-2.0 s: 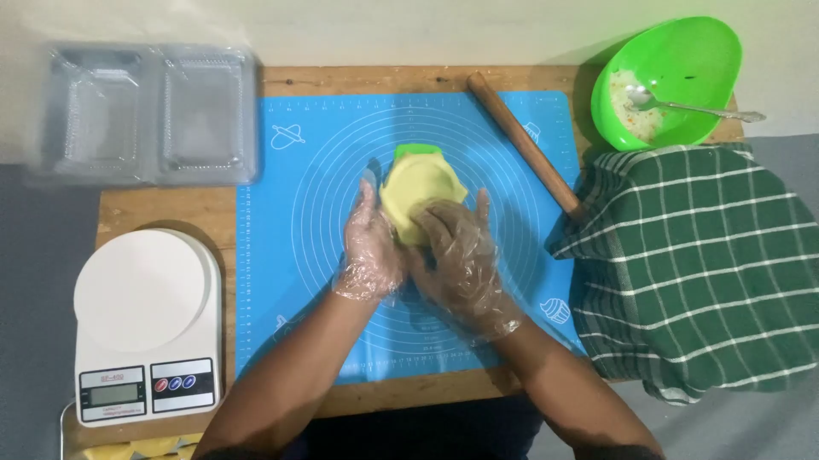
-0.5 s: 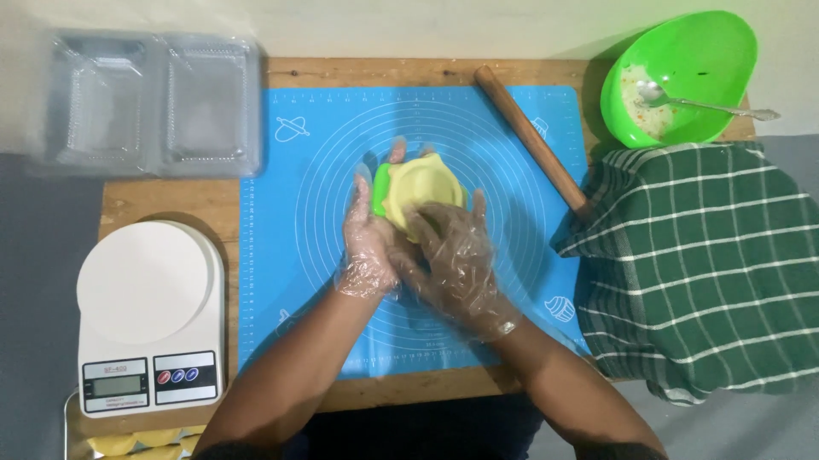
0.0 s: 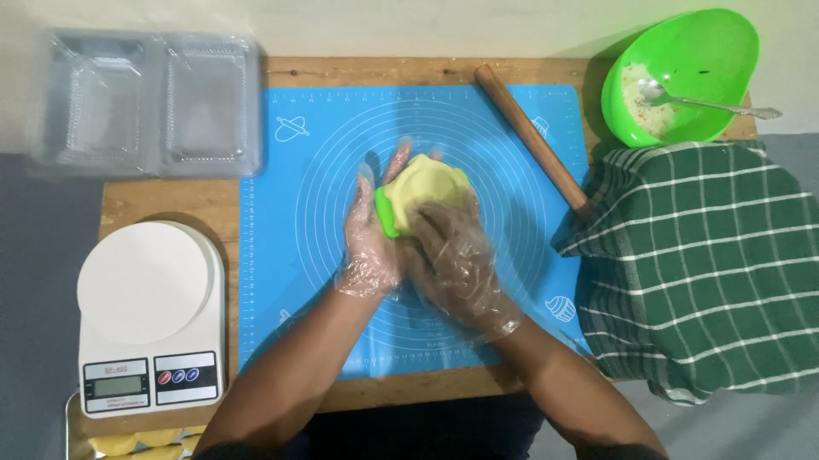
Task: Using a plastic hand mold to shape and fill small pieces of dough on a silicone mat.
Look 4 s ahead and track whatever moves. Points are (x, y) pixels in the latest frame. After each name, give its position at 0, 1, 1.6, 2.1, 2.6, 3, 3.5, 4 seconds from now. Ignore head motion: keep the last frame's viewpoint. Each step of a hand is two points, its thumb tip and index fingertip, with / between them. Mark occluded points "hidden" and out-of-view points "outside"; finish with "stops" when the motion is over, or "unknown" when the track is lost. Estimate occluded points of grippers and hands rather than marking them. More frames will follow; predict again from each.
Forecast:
left hand: (354, 158)/(409, 139) (372, 162)/(403, 147) (384, 156)/(411, 152) (370, 160)/(430, 166) (372, 155)/(409, 148) (372, 154)/(413, 149) (340, 143)/(405, 139) (350, 156)/(399, 140)
right hand: (404, 244)/(408, 218) (404, 246)/(413, 214) (399, 243)/(417, 203) (403, 251)/(412, 208) (408, 245)/(402, 219) (400, 239)/(413, 213) (394, 257)/(403, 226) (418, 233)/(409, 215)

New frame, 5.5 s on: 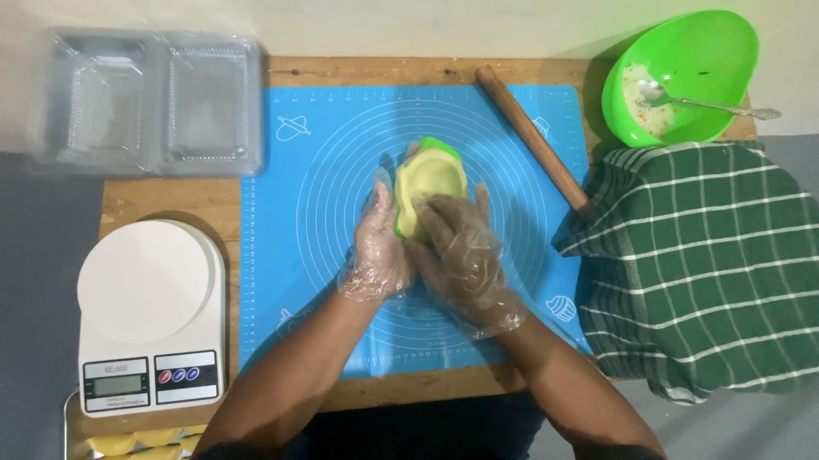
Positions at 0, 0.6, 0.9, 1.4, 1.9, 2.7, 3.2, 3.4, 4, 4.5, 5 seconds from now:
green plastic hand mold: (429, 190) (410, 192) (411, 193) (412, 197) stops
yellow dough sheet: (430, 190) (413, 195) (416, 195) (416, 199) (415, 198) (426, 198) (426, 194) (427, 196) (426, 194) (424, 192) (419, 194)
left hand: (377, 145)/(425, 146) (369, 146)/(402, 139) (374, 148)/(400, 144) (368, 155)/(403, 143) (354, 155)/(402, 142) (372, 167)/(402, 142) (363, 166)/(410, 142) (362, 162)/(411, 142) (382, 135)/(418, 136) (390, 151)/(417, 141) (372, 155)/(393, 157)
right hand: (408, 244)/(419, 201) (414, 244)/(418, 208) (393, 256)/(398, 216) (399, 251)/(407, 228) (407, 238)/(414, 229) (398, 252)/(411, 215) (401, 243)/(408, 216) (422, 244)/(414, 216) (400, 247)/(423, 212) (397, 247)/(413, 212) (402, 251)/(405, 221)

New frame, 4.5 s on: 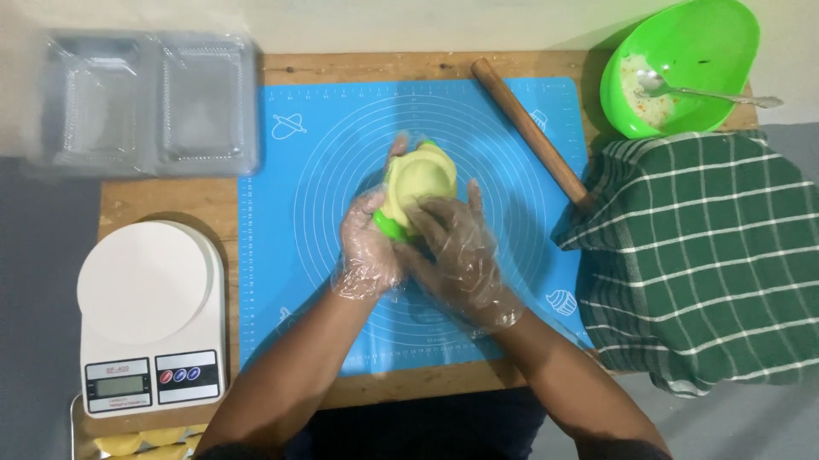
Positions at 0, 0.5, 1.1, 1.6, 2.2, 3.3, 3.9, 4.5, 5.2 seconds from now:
green plastic hand mold: (416, 190) (413, 193) (416, 188) (418, 192) (415, 195) (416, 196) (436, 192) (427, 189) (418, 187)
left hand: (383, 148)/(411, 136) (366, 152)/(387, 153) (379, 140)/(407, 139) (373, 145)/(404, 142) (361, 143)/(399, 139) (359, 135)/(416, 134) (404, 157)/(426, 148) (390, 152)/(403, 142) (373, 157)/(389, 147)

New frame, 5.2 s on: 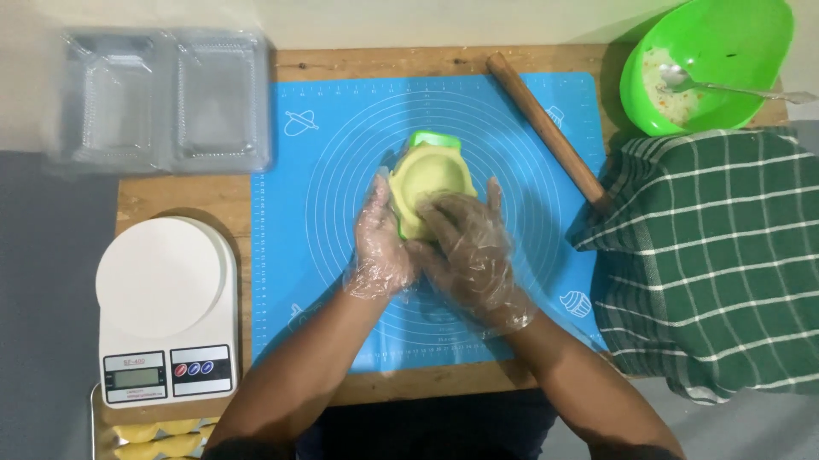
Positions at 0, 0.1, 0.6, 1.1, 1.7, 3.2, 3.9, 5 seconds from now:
left hand: (385, 155)/(401, 144) (393, 155)/(408, 144) (382, 169)/(411, 156) (380, 150)/(412, 144) (378, 157)/(414, 151) (351, 141)/(423, 138) (364, 145)/(426, 137) (381, 163)/(423, 141)
right hand: (408, 247)/(420, 208) (408, 246)/(415, 203) (424, 247)/(440, 208) (406, 246)/(428, 207) (415, 249)/(423, 211) (403, 249)/(411, 208) (408, 251)/(415, 208) (423, 241)/(426, 197)

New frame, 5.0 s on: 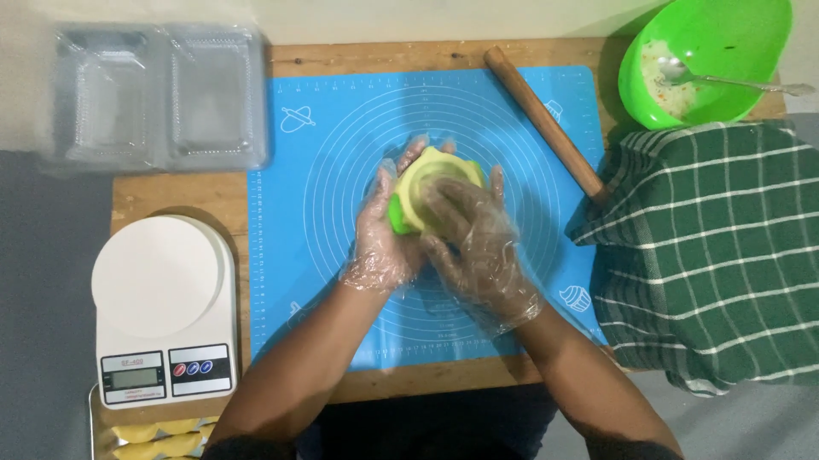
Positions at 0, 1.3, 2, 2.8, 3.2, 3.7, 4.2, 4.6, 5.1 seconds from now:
left hand: (378, 159)/(420, 136) (377, 148)/(419, 130) (369, 150)/(409, 129) (380, 144)/(427, 135) (371, 147)/(417, 133) (378, 146)/(424, 134) (376, 144)/(429, 130) (369, 152)/(414, 131) (368, 139)/(415, 125)
right hand: (421, 237)/(424, 193) (455, 214)/(456, 190) (433, 234)/(439, 220) (415, 239)/(417, 197) (421, 245)/(415, 205) (426, 236)/(427, 191) (446, 225)/(441, 183) (434, 246)/(426, 208) (420, 251)/(413, 210)

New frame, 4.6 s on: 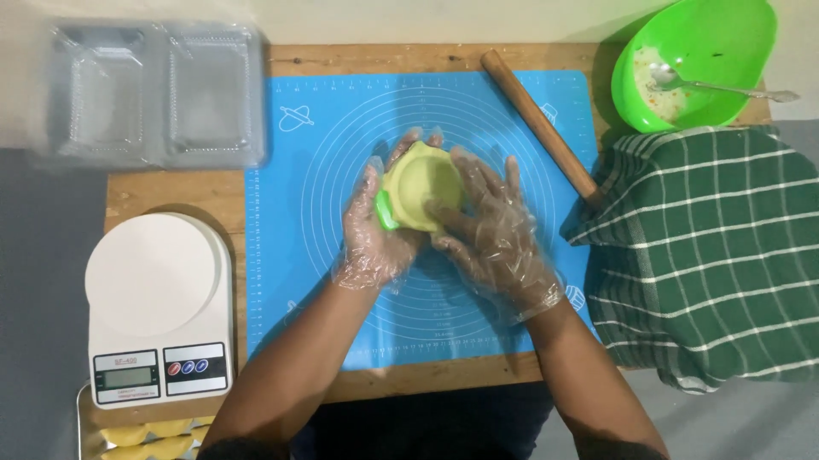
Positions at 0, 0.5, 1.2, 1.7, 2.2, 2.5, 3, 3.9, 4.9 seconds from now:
green plastic hand mold: (420, 190) (418, 191) (424, 189) (451, 206) (452, 204) (447, 199) (449, 194) (457, 189) (428, 186)
yellow dough sheet: (425, 187) (422, 186) (427, 187) (454, 203) (452, 203) (446, 201) (449, 192) (457, 189) (429, 182)
left hand: (369, 151)/(414, 131) (368, 138)/(415, 125) (371, 163)/(405, 128) (436, 183)/(454, 152) (449, 198)/(438, 158) (434, 188)/(425, 161) (438, 188)/(433, 165) (440, 183)/(444, 158) (357, 168)/(407, 148)
right hand: (432, 245)/(424, 208) (419, 250)/(411, 209) (458, 200)/(477, 154) (463, 184)/(483, 164) (462, 186)/(484, 158) (454, 195)/(481, 162) (466, 198)/(495, 152) (443, 212)/(498, 142) (505, 192)/(508, 155)

